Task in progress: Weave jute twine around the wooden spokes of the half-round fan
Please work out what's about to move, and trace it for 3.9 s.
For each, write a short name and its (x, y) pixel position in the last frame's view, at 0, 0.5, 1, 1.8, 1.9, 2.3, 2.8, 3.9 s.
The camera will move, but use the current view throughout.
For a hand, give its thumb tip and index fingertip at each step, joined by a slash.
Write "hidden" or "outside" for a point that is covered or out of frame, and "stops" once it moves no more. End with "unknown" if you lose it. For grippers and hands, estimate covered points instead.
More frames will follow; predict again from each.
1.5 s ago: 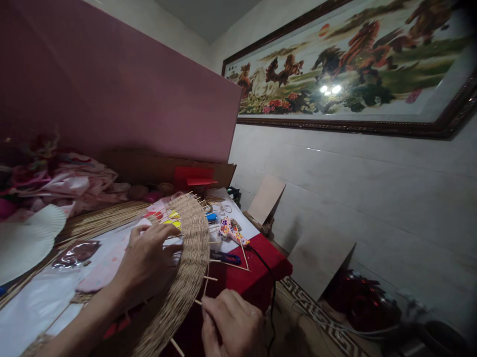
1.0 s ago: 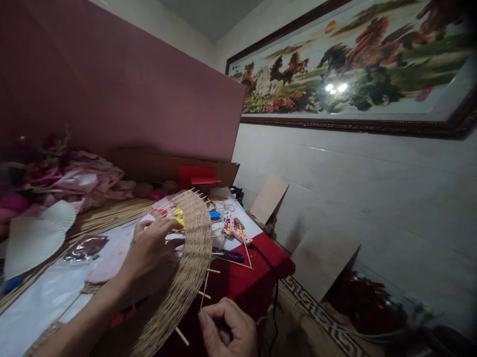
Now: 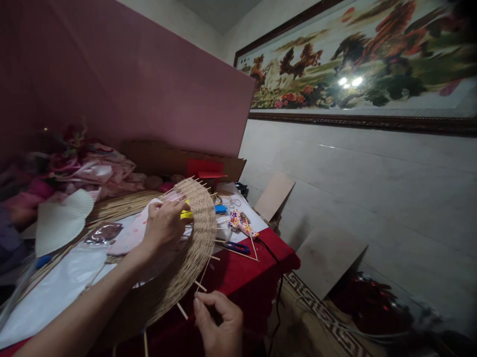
half-round woven fan with wooden spokes: (181, 253) (183, 240) (189, 214) (179, 214) (179, 213) (181, 211) (179, 207) (175, 205)
jute twine strand: (199, 285) (201, 266) (207, 247) (198, 244) (198, 243) (198, 249) (200, 252) (194, 259)
left hand: (189, 215)/(189, 211) (189, 202)/(188, 200) (187, 183)/(186, 182) (177, 176)/(173, 176) (176, 177)/(172, 177) (173, 176)/(168, 175) (170, 178)/(162, 178) (164, 180)/(157, 182)
right hand: (197, 300)/(190, 304) (206, 278)/(197, 279) (212, 260)/(206, 252) (201, 255)/(195, 254) (201, 255)/(195, 253) (199, 256)/(193, 259) (205, 261)/(198, 258) (206, 266)/(196, 263)

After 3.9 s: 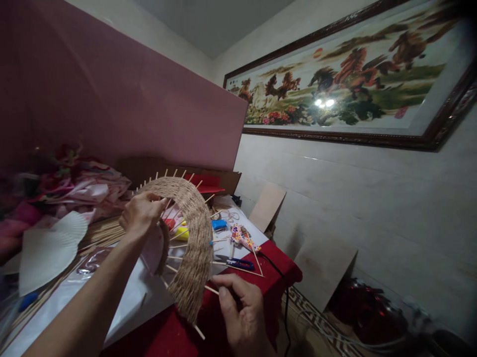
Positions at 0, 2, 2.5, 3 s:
jute twine strand: (209, 281) (223, 263) (227, 257) hidden
right hand: (222, 287)/(211, 285) (227, 273)/(223, 263) (231, 271)/(226, 259) (221, 286)/(218, 274)

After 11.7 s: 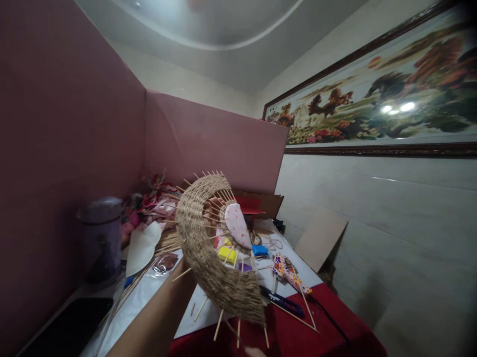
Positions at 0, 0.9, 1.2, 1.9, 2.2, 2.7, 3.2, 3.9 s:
half-round woven fan with wooden spokes: hidden (221, 223) (224, 215) (219, 233) stops
jute twine strand: hidden hidden hidden (270, 294) (269, 296) (269, 301) (272, 303) (273, 315)

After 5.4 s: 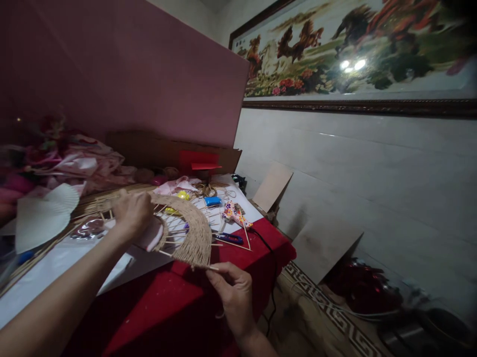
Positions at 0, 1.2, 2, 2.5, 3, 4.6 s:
half-round woven fan with wooden spokes: (164, 223) (160, 226) (160, 231) (159, 229) (156, 232) (146, 247)
jute twine strand: (209, 273) hidden hidden hidden (197, 279) (208, 257)
left hand: (154, 201)/(146, 208) (187, 272)/(200, 261) (179, 284)/(198, 271) (154, 258)/(156, 253) (152, 236)/(154, 224) (133, 260)/(139, 247)
right hand: (208, 272)/(206, 271) (200, 274)/(203, 283) (194, 285)/(194, 275) (195, 284)/(192, 272) (195, 283)/(192, 285) (214, 256)/(211, 259)

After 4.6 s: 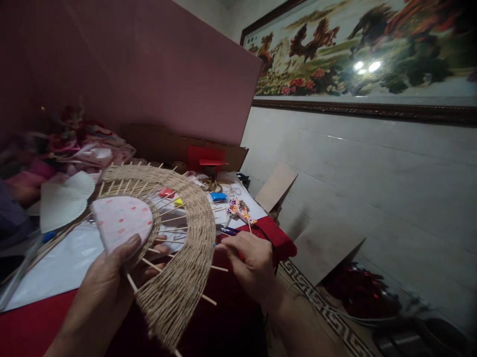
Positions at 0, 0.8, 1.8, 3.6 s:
half-round woven fan with wooden spokes: (160, 233) (166, 236) (159, 238) (162, 244)
left hand: (149, 243)/(153, 233) (141, 248)/(151, 238) (135, 248)/(144, 239) (143, 252)/(149, 249)
right hand: (224, 245)/(220, 248) (221, 250)/(220, 261) (225, 241)/(222, 245) (237, 235)/(233, 239)

